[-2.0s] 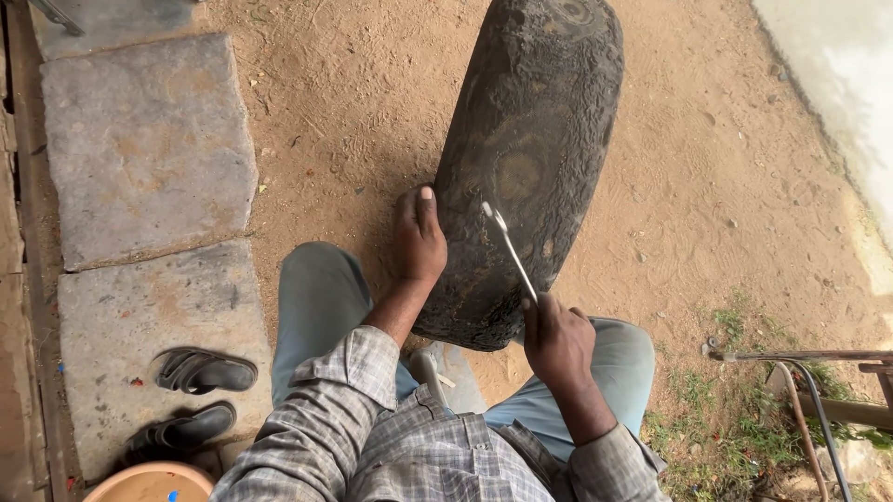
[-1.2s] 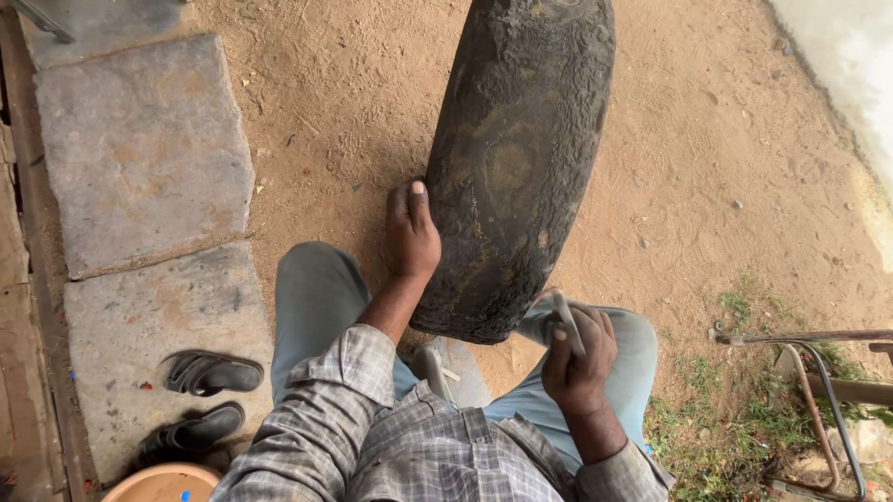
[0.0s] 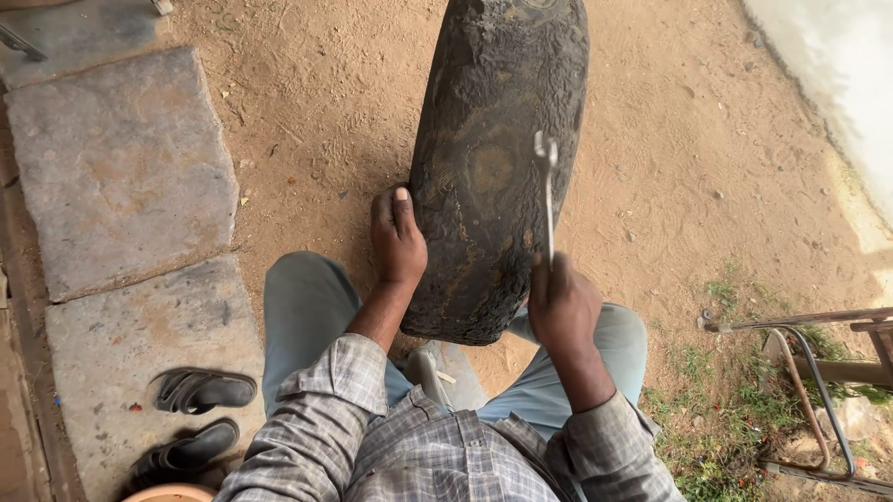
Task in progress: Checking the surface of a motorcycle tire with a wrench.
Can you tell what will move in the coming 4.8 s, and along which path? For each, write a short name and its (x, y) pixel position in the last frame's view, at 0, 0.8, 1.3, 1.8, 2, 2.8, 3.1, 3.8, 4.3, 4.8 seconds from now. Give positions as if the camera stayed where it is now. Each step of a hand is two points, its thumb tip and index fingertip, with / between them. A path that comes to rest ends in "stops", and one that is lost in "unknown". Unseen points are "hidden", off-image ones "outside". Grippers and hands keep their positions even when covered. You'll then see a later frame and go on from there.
worn black tire: (497, 160) (496, 165) (497, 162) (493, 166) (493, 167) (496, 160) (496, 161) (494, 157) (494, 159) (496, 136)
silver open-end wrench: (548, 212) (541, 190) (481, 192) (461, 204) (507, 122) (560, 57) (558, 57) (549, 42) (544, 47) (543, 27)
left hand: (402, 197)/(404, 189) (404, 197)/(404, 189) (401, 197)/(401, 190) (404, 200)/(404, 192) (404, 199)/(404, 192) (446, 180)/(428, 148) (448, 182)/(434, 152) (458, 183)/(422, 140) (453, 190)/(423, 144) (461, 171)/(428, 130)
right hand: (537, 260)/(545, 274) (526, 234)/(527, 247) (489, 243)/(499, 248) (476, 245)/(492, 264) (525, 172)/(531, 189) (567, 92)/(578, 98) (566, 96)/(578, 99) (561, 82)/(565, 75) (562, 84)/(562, 78) (561, 79)/(571, 63)

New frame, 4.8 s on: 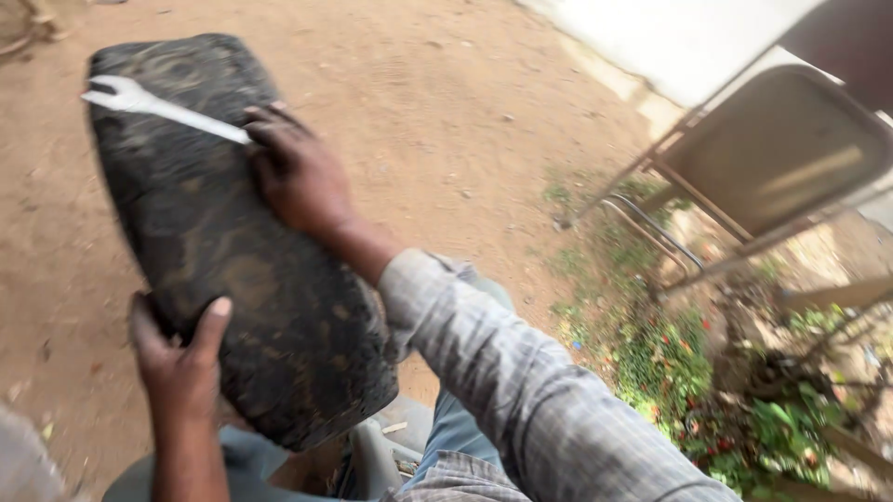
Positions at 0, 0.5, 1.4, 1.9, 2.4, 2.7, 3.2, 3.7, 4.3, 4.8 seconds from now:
worn black tire: (234, 240) (240, 249) (250, 260) (250, 258) (252, 249) (250, 248) (253, 259) (257, 270) (262, 268) (266, 270)
silver open-end wrench: (187, 117) (180, 142) (182, 149) (174, 143) (198, 135) (192, 129) stops
left hand: (222, 300)/(164, 279) (226, 304)/(154, 298) (244, 303)/(127, 307) (264, 294)/(123, 281) (280, 298)/(136, 268) (278, 291)/(140, 261) (266, 269)/(120, 252) (265, 284)/(121, 245) (273, 287)/(145, 263) (293, 302)/(168, 294)
right hand: (251, 149)/(249, 128) (240, 169)/(235, 148) (238, 174)/(231, 154) (242, 169)/(235, 145) (254, 153)/(251, 147) (251, 148)/(250, 143) (256, 162)/(251, 144) (248, 156)/(247, 141) (248, 147)/(241, 128) (252, 153)/(249, 140)

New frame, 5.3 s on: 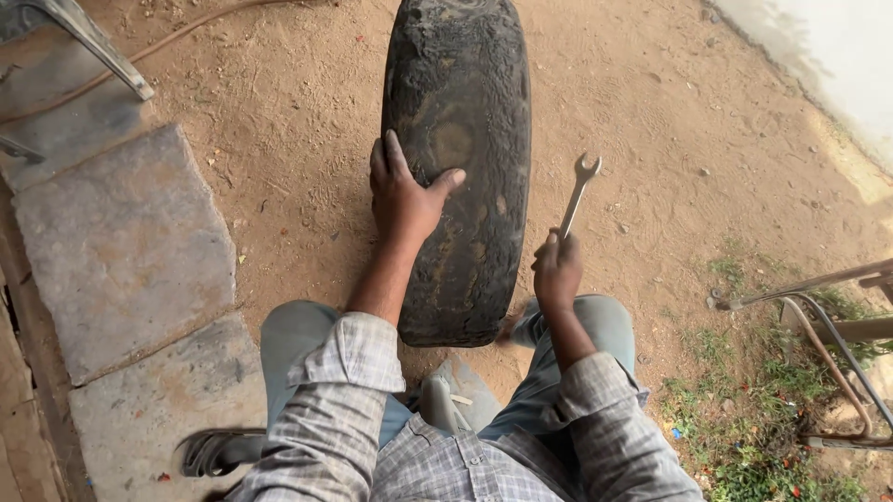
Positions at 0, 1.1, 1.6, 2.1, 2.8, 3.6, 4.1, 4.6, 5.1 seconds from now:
silver open-end wrench: (572, 209) (499, 264) (509, 234) (454, 239) (488, 230) (511, 260) (507, 254) (455, 251) (500, 265)
left hand: (462, 175)/(382, 131) (414, 234)/(369, 205) (433, 266)/(375, 231) (435, 248)/(377, 214) (436, 241)/(376, 209) (431, 227)/(371, 197) (439, 256)/(379, 206) (434, 259)/(376, 219) (435, 247)/(378, 213)
right hand: (552, 238)/(550, 232) (492, 293)/(495, 287) (503, 279)/(504, 276) (457, 270)/(465, 269) (494, 273)/(501, 278) (502, 280)/(507, 280) (500, 280)/(506, 279) (469, 284)/(478, 286) (493, 285)/(498, 277)

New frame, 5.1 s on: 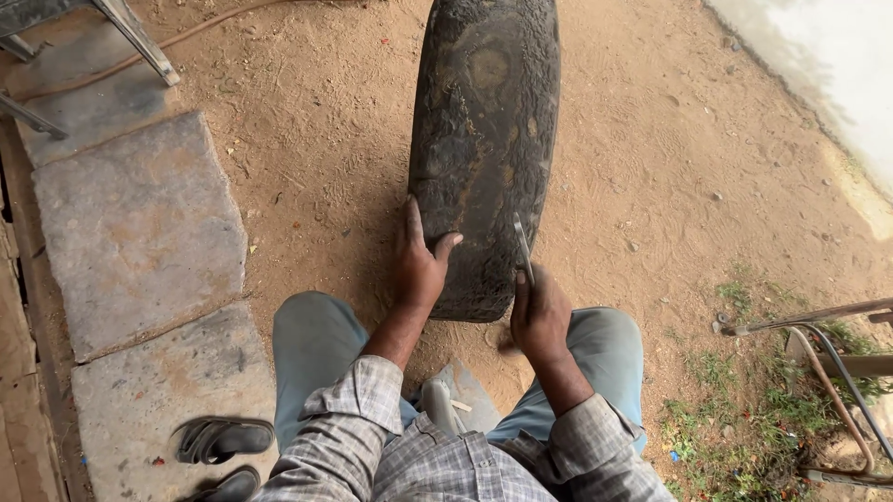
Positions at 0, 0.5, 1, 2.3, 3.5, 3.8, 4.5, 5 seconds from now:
worn black tire: (481, 148) (483, 149) (478, 149) (483, 149) (476, 169) (481, 189) (493, 184) (489, 191)
silver open-end wrench: (526, 258) (547, 233) (518, 216) (506, 255) (581, 237) (580, 222) (579, 187) (589, 257)
left hand: (461, 236)/(408, 198) (462, 236)/(408, 199) (456, 236)/(404, 199) (472, 266)/(409, 194) (373, 249)/(386, 260) (384, 243)/(407, 249) (405, 219)/(435, 221) (454, 281)/(402, 229)
right hand: (518, 277)/(523, 270) (536, 259)/(542, 253) (519, 255)/(521, 253) (500, 283)/(504, 280) (559, 258)/(548, 262) (526, 277)/(516, 277) (547, 243)/(532, 250) (568, 279)/(562, 275)

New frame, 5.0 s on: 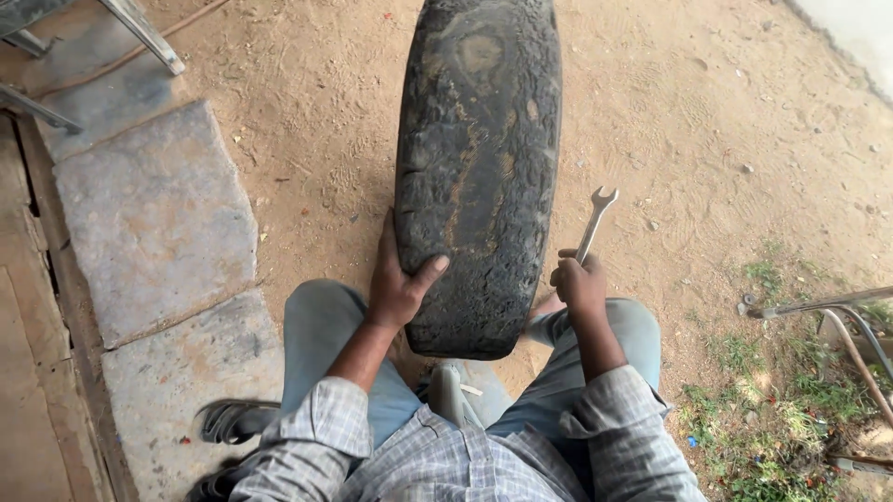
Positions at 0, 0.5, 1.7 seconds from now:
worn black tire: (477, 170) (463, 177) (459, 176)
silver open-end wrench: (589, 234) (516, 197) (437, 194)
left hand: (440, 265)/(388, 212) (431, 242)/(375, 205) (433, 254)/(379, 207)
right hand: (566, 258)/(561, 254) (531, 249)/(540, 239) (461, 236)/(471, 234)

